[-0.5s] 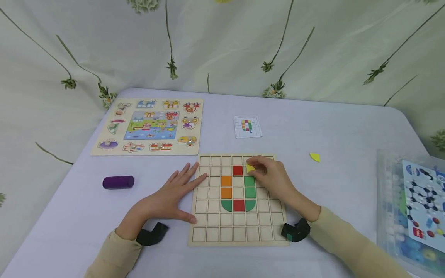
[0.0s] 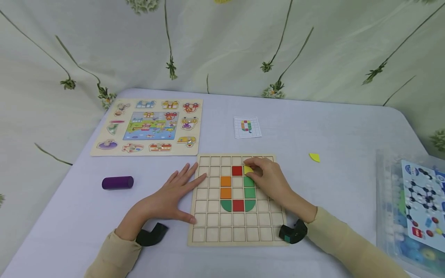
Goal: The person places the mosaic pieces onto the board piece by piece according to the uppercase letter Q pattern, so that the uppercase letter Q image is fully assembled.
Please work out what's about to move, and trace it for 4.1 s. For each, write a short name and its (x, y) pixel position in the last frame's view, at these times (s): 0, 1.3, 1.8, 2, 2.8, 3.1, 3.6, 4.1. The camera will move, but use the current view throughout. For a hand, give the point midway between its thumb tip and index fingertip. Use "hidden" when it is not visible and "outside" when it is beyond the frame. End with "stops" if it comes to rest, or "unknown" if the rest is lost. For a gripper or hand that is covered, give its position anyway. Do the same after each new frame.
yellow quarter-circle mosaic piece: (315, 157) (315, 157) (314, 156) (314, 155) (277, 149) (261, 151) (245, 152) (229, 161)
right hand: (236, 169) (305, 151) (307, 154) (307, 153) (270, 149) (254, 149) (239, 151) (222, 157)

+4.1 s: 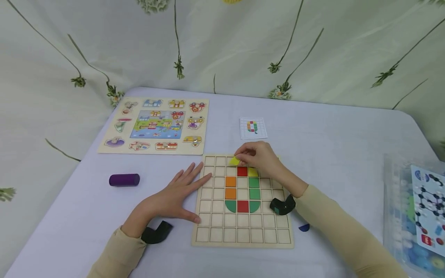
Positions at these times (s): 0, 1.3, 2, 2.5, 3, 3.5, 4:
yellow quarter-circle mosaic piece: (235, 161) (232, 171) stops
blue semicircle mosaic piece: (305, 228) (305, 228) (305, 228) (304, 227) (296, 218) (267, 213) (256, 218)
right hand: (228, 157) (236, 161) (294, 217) (295, 227) (287, 218) (261, 214) (249, 218)

